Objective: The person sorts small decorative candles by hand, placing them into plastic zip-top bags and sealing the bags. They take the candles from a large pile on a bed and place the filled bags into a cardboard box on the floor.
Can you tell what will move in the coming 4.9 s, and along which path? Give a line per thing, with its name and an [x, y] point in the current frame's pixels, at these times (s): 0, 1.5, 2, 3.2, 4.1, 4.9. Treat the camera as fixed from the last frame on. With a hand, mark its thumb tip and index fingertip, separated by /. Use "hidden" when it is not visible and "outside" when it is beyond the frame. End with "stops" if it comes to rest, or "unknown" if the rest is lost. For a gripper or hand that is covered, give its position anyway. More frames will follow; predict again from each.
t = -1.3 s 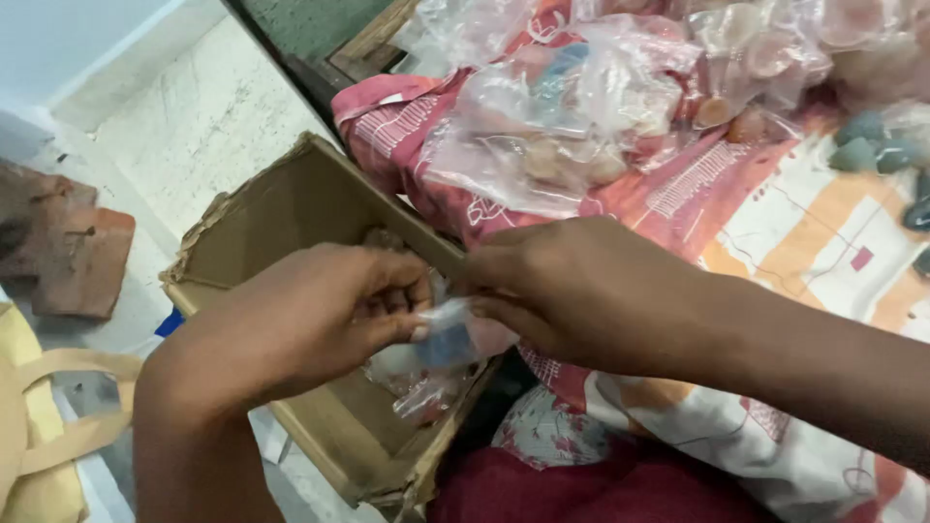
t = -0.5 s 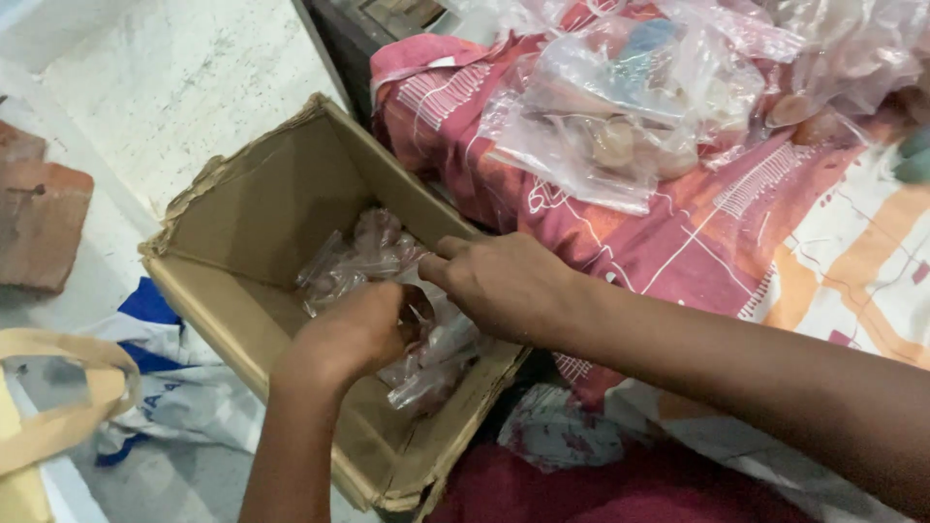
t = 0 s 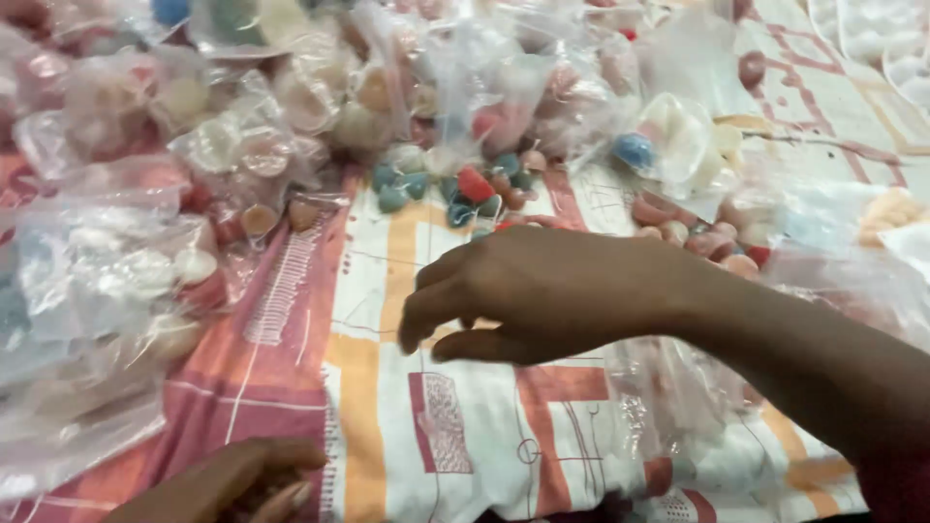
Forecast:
small zip bag with pale pink candles: hidden [566, 293] [565, 295] outside hidden hidden
small zip bag with white and pink candles: [661, 389] [661, 389] [661, 389] hidden [676, 346] [578, 288]
left hand: [289, 496]/[305, 462] [547, 276]/[539, 253] [556, 326]/[555, 262] outside [687, 351]/[640, 341] [616, 239]/[616, 236]
right hand: [443, 365]/[418, 349] [590, 306]/[568, 259] [584, 290]/[562, 267] outside [708, 275]/[667, 251] [682, 248]/[658, 211]

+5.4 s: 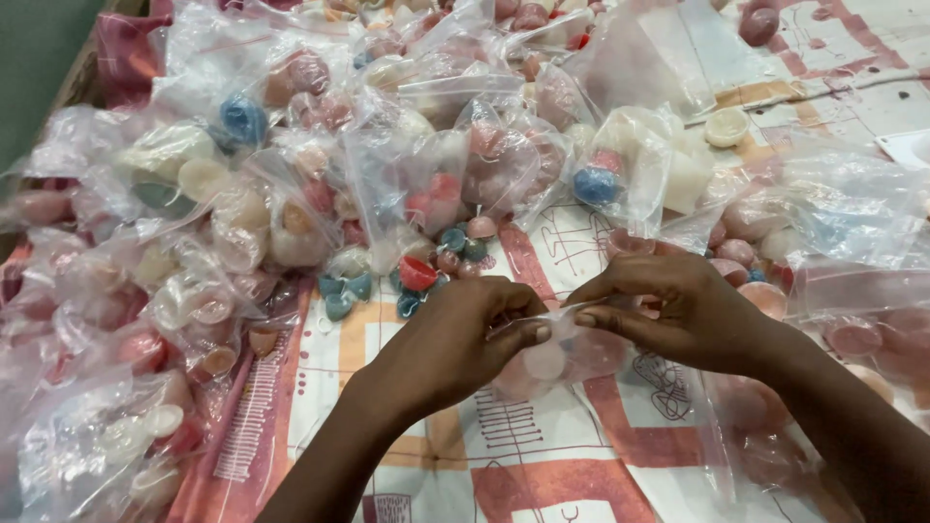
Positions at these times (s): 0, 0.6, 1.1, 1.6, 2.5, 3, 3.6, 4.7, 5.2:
small zip bag with white and pink candles: [559, 354] outside outside hidden hidden hidden hidden hidden hidden
small zip bag with two pink candles: [759, 433] hidden hidden hidden [750, 405] [732, 337] [703, 326] [704, 331] [713, 325]
left hand: [546, 331]/[535, 325] outside outside outside [664, 401]/[637, 379] [668, 305]/[674, 275] [662, 275]/[666, 262] [660, 286]/[660, 267] [687, 280]/[682, 249]
right hand: [590, 328]/[579, 315] outside outside outside [736, 357]/[712, 349] [742, 285]/[703, 249] [716, 275]/[686, 253] [741, 285]/[714, 256] [751, 299]/[744, 286]

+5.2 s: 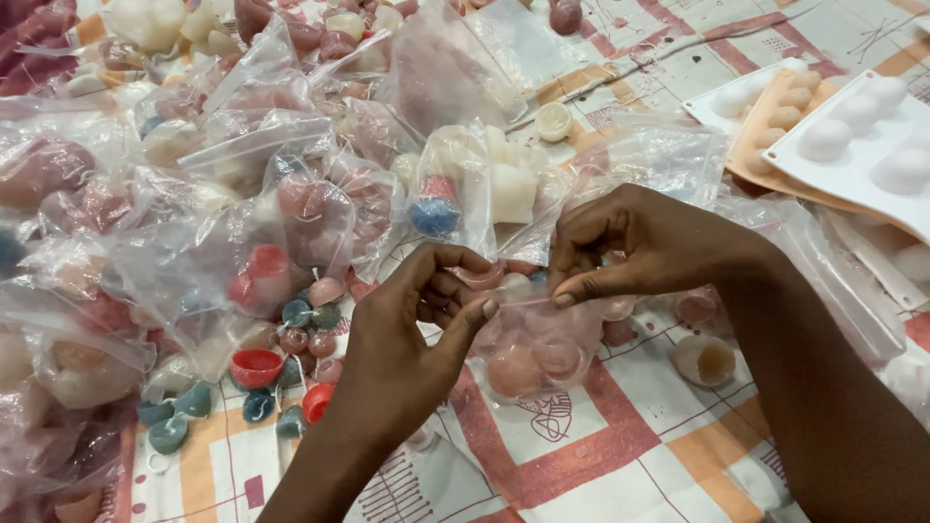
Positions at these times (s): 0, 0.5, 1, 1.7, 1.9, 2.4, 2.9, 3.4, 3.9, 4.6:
small zip bag with two pink candles: [532, 346] [523, 359] [494, 378] [365, 508] outside outside outside hidden hidden hidden
empty clear zip bag: [639, 163] [639, 163] [639, 163] [639, 163] [639, 163] [639, 163] [639, 163] [639, 163] [639, 163] [478, 137]
left hand: [495, 309]/[486, 278] [471, 325]/[482, 306] [462, 353]/[476, 337] [340, 499]/[343, 478] outside outside outside [160, 504]/[133, 430] [384, 366]/[388, 341] [364, 366]/[362, 319]
right hand: [566, 306]/[563, 290] [564, 309]/[528, 307] [550, 338]/[521, 328] [439, 443]/[423, 426] outside outside outside [191, 420]/[185, 406] [542, 277]/[517, 218] [509, 130]/[515, 119]

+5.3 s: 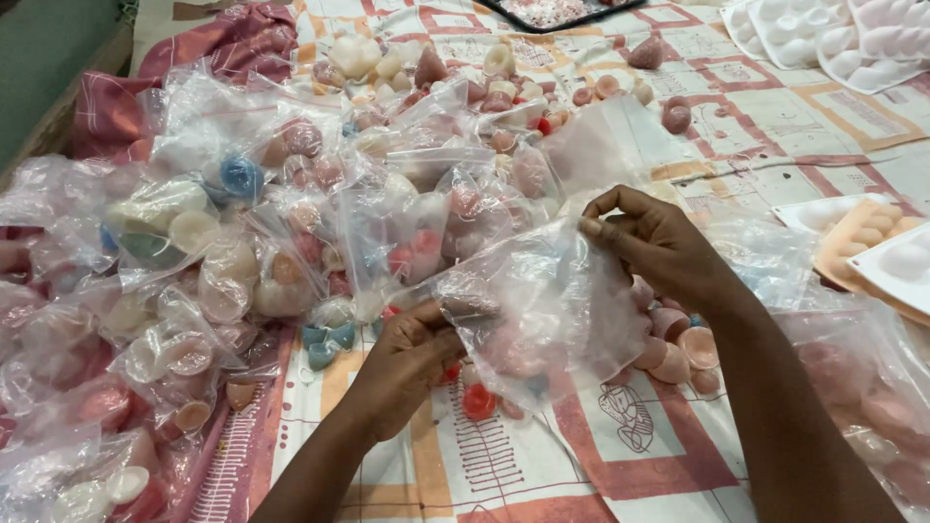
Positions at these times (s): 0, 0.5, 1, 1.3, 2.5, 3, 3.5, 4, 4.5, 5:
empty clear zip bag: [541, 308] [478, 341] [718, 65] [603, 144] stops
zip bag with blue, red and cream candles: [574, 232] [574, 232] [574, 232] [574, 232] [588, 200] [435, 299] [364, 268] [372, 288] [414, 325] [450, 375]
handful of small red, pink and white candles: [468, 378] [468, 378] [468, 378] [468, 378] [468, 378] [468, 378] [439, 319] [554, 315] [546, 317] [541, 285]
small red cup-shaped candle: [478, 401] [478, 401] [478, 401] [478, 401] [478, 401] [478, 401] [523, 387] [567, 373] [499, 400] [499, 400]
left hand: [468, 332]/[483, 312] [510, 385]/[511, 344] [487, 375]/[509, 347] [480, 373]/[498, 339] [505, 375]/[491, 301] [386, 299]/[393, 297] [290, 268]/[295, 264] [306, 275]/[315, 273] [344, 297]/[348, 291] [400, 332]/[407, 329]
right hand: [593, 227]/[585, 230] [538, 308]/[520, 302] [759, 160]/[739, 125] [632, 239]/[626, 218] [619, 198]/[611, 179] [522, 242]/[502, 262] [444, 399]/[431, 371] [564, 305]/[567, 271] [552, 344]/[541, 323] [546, 298]/[549, 278]

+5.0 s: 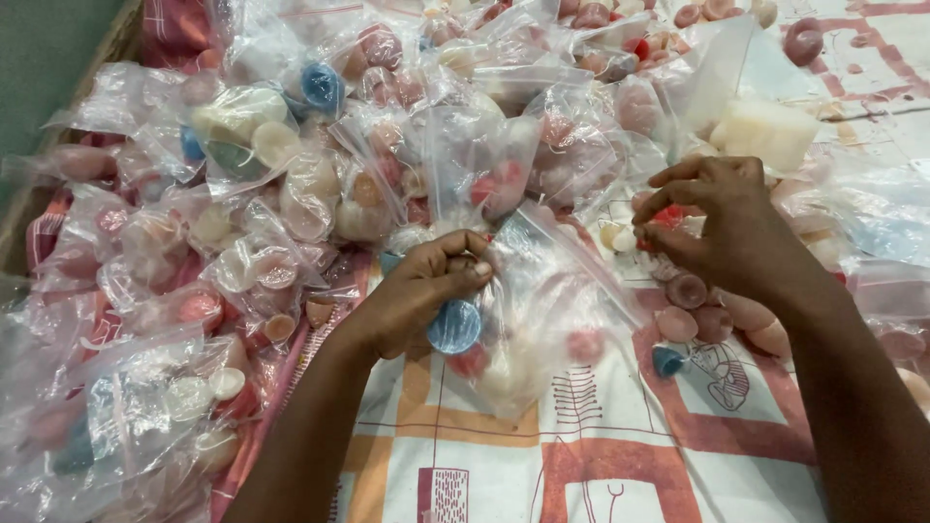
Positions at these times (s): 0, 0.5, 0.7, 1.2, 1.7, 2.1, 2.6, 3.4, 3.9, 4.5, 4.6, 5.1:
zip bag with blue, red and cream candles: [526, 317] [544, 329] [548, 340] [542, 319] [511, 301] [511, 297] [558, 283] [550, 289] [551, 292] stops
small red cup-shaped candle: [584, 346] [584, 346] [584, 346] [584, 346] [602, 321] [653, 297] stops
left hand: [485, 268]/[490, 265] [518, 273]/[518, 244] [552, 288]/[573, 251] [519, 258]/[531, 216] [495, 258]/[493, 217] [474, 239]/[473, 225] [507, 254]/[499, 254] [494, 249]/[485, 248] [506, 261]/[501, 248] [510, 266]/[500, 257] [511, 267]/[498, 256] [527, 269]/[517, 261]
right hand: [639, 245]/[643, 223] [605, 303]/[585, 259] [598, 311]/[581, 265] [595, 259]/[586, 243] [595, 349]/[588, 315] [618, 294]/[598, 264] [672, 229]/[665, 237] [636, 220]/[630, 223] [618, 238]/[617, 235] [618, 251]/[621, 241] [620, 253]/[620, 241] [598, 256]/[603, 245]

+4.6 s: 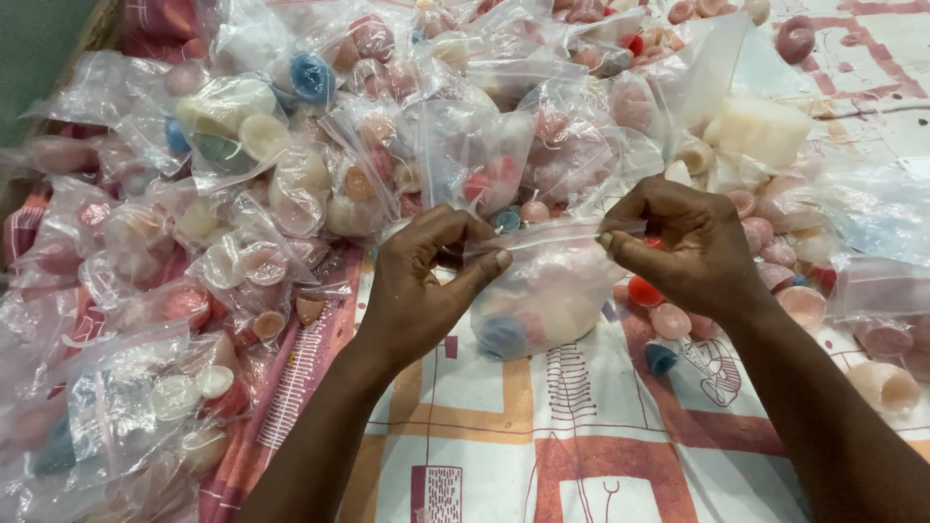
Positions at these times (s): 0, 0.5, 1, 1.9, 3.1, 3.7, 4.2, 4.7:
zip bag with blue, red and cream candles: [541, 288] [541, 291] [542, 297] [539, 294] [533, 268] [539, 274] [537, 273] [525, 280]
left hand: [503, 260]/[491, 249] [519, 262]/[509, 254] [527, 265]/[517, 252] [522, 259]/[510, 246] [485, 234]/[468, 229] [467, 252]/[479, 236] [499, 258]/[475, 222] [472, 250]/[480, 231]
right hand: [612, 246]/[612, 235] [591, 249]/[595, 238] [577, 256]/[579, 240] [584, 249]/[586, 235] [617, 218]/[628, 206] [609, 228]/[585, 218] [593, 234]/[580, 197] [587, 252]/[567, 236]

